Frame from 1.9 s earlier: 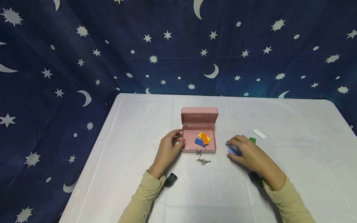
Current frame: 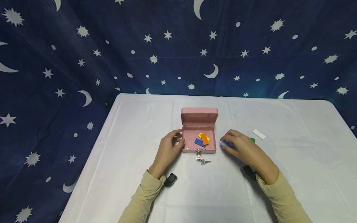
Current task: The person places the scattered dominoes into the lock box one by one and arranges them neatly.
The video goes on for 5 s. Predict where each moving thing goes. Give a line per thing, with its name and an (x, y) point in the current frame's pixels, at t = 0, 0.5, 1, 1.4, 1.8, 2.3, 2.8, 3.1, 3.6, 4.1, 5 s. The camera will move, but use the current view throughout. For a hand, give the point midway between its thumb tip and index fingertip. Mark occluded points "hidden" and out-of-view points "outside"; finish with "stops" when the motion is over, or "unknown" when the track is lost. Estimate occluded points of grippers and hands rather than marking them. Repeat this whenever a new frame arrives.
light blue domino: (225, 144) (222, 141) (214, 138) (211, 138) (207, 139) (202, 138) stops
right hand: (224, 145) (219, 141) (212, 140) (208, 139) (204, 139) (200, 139) (199, 139) (199, 139) (201, 140) (206, 138) (221, 137)

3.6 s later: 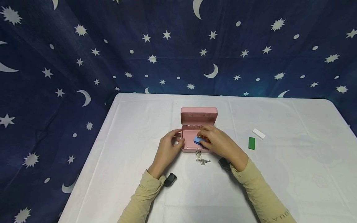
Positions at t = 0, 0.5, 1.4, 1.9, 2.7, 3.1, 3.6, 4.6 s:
right hand: (200, 140) (205, 139) (220, 138) (228, 138) (238, 139) (241, 140) (246, 141) (250, 142)

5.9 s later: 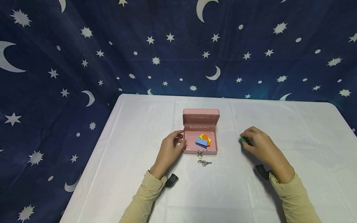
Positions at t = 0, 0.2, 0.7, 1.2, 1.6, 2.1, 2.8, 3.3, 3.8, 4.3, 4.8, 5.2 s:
green domino: (245, 141) (242, 139) (235, 137) (229, 134) (223, 134) (216, 135) (211, 134) stops
right hand: (244, 140) (241, 139) (233, 137) (228, 134) (221, 134) (213, 135) (208, 135) (206, 134) (206, 135) (205, 135) (208, 135) (215, 132)

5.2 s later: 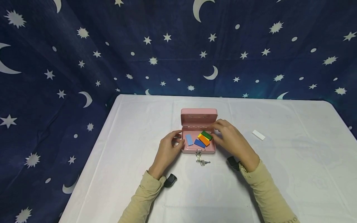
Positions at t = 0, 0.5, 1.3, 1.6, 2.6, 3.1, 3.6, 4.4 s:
right hand: (212, 132) (222, 130) (233, 131) (236, 132) (248, 131) (251, 131) (253, 131) (254, 135)

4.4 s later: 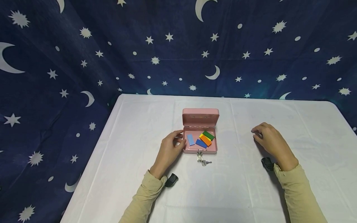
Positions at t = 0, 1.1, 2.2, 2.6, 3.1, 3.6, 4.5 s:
white domino: (257, 133) (245, 131) (223, 131) (215, 132) (210, 133) stops
right hand: (256, 135) (241, 131) (219, 131) (212, 132) (207, 134) stops

